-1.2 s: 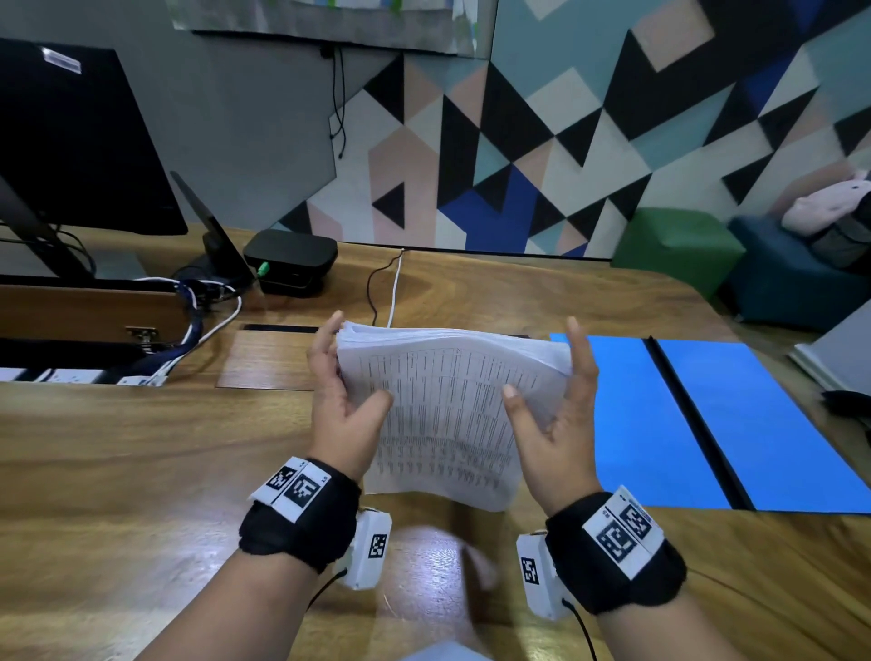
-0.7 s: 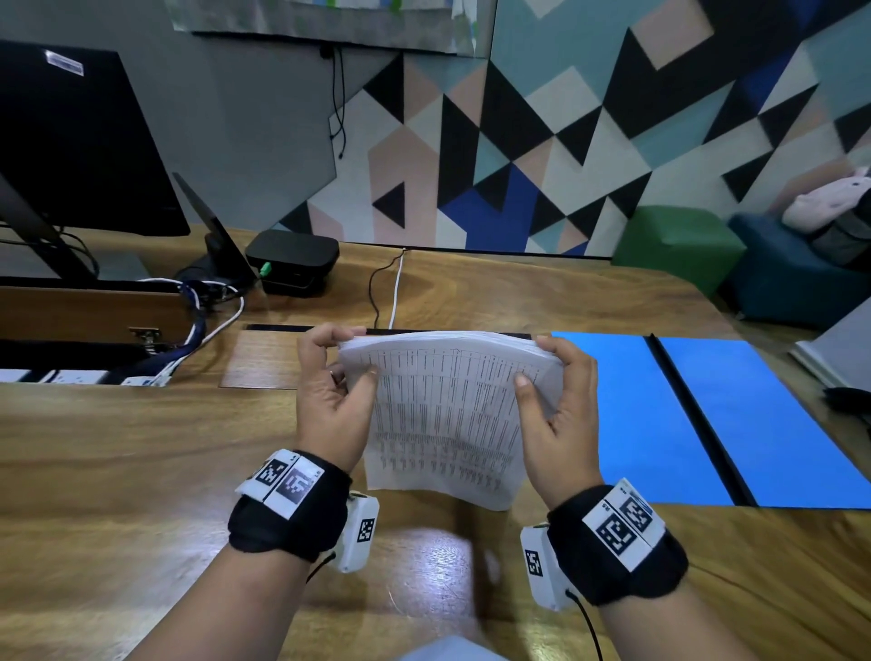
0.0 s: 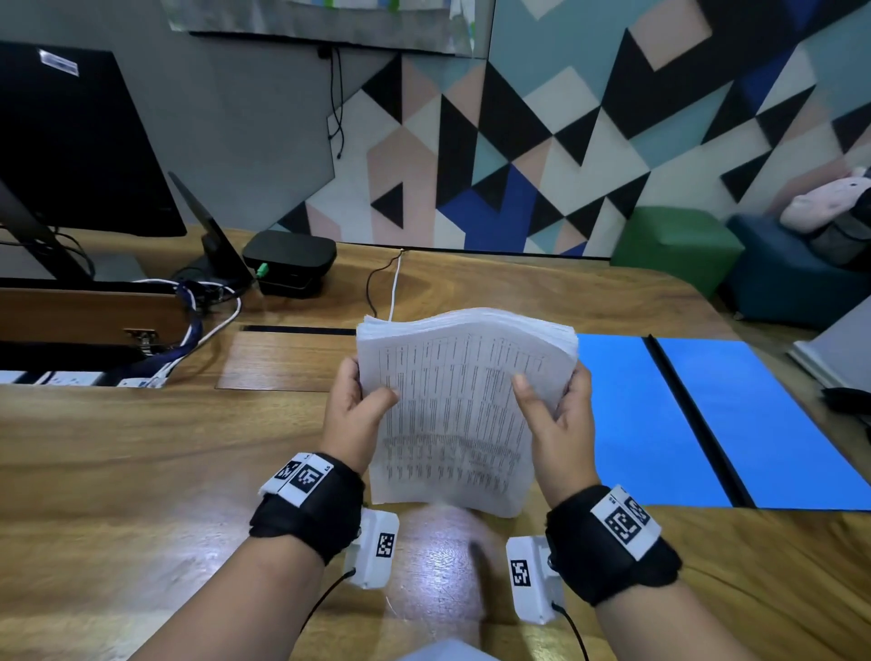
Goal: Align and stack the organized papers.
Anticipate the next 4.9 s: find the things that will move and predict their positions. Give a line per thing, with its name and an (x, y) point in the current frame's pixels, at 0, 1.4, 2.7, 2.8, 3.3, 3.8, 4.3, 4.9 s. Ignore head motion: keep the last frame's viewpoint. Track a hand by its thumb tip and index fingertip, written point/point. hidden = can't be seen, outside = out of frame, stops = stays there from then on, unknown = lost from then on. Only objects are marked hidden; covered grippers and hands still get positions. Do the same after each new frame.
stack of printed white papers: (457, 412) (455, 421) (439, 418) (431, 435) (437, 447) (439, 428) (438, 431) (432, 445)
left hand: (394, 394)/(388, 367) (383, 404)/(393, 381) (335, 426)/(326, 405) (333, 446)/(326, 425) (338, 456)/(335, 428) (336, 428)/(335, 409) (331, 431)/(330, 410) (331, 445)/(329, 423)
right hand: (521, 376)/(550, 348) (512, 411)/(534, 380) (527, 432)/(535, 411) (518, 450)/(527, 427) (519, 456)/(539, 424) (549, 432)/(557, 403) (540, 437)/(546, 414) (539, 448)/(543, 416)

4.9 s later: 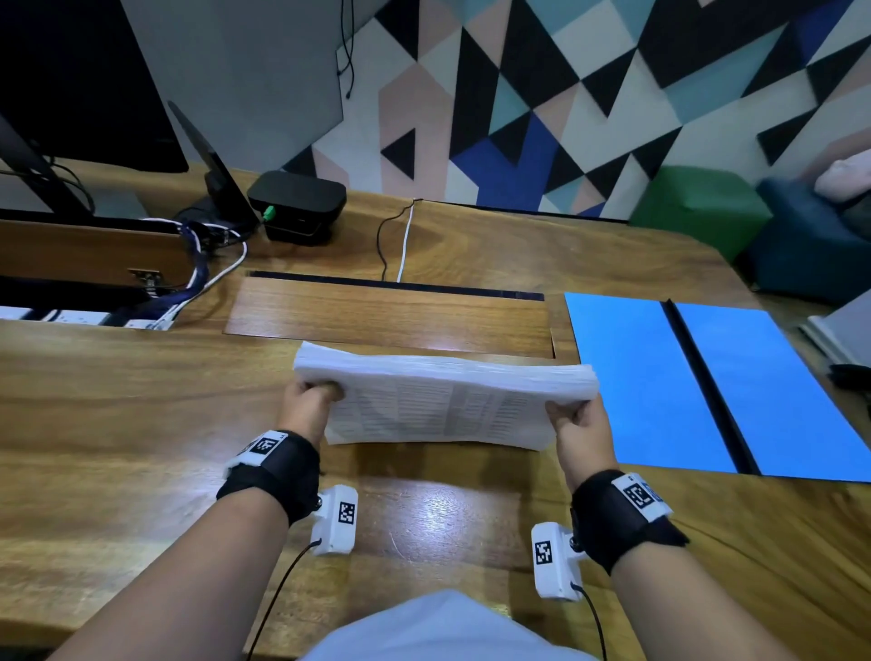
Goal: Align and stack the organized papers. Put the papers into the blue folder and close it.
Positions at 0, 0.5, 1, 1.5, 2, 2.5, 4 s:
stack of printed white papers: (444, 398) (424, 397) (538, 370) (835, 408) (862, 446) (793, 486) hidden
blue folder with black spine: (708, 386) (708, 386) (708, 386) (708, 386) (765, 440) (734, 472) (826, 479)
left hand: (341, 394)/(339, 372) (343, 389)/(340, 369) (391, 347)/(375, 322) (666, 431)/(608, 414) (644, 477)/(574, 419) (607, 514)/(536, 446) (720, 568)/(702, 496)
right hand: (552, 406)/(559, 375) (504, 393)/(508, 371) (629, 370)/(620, 367) outside outside (862, 545)/(855, 533) (849, 542)/(817, 486)

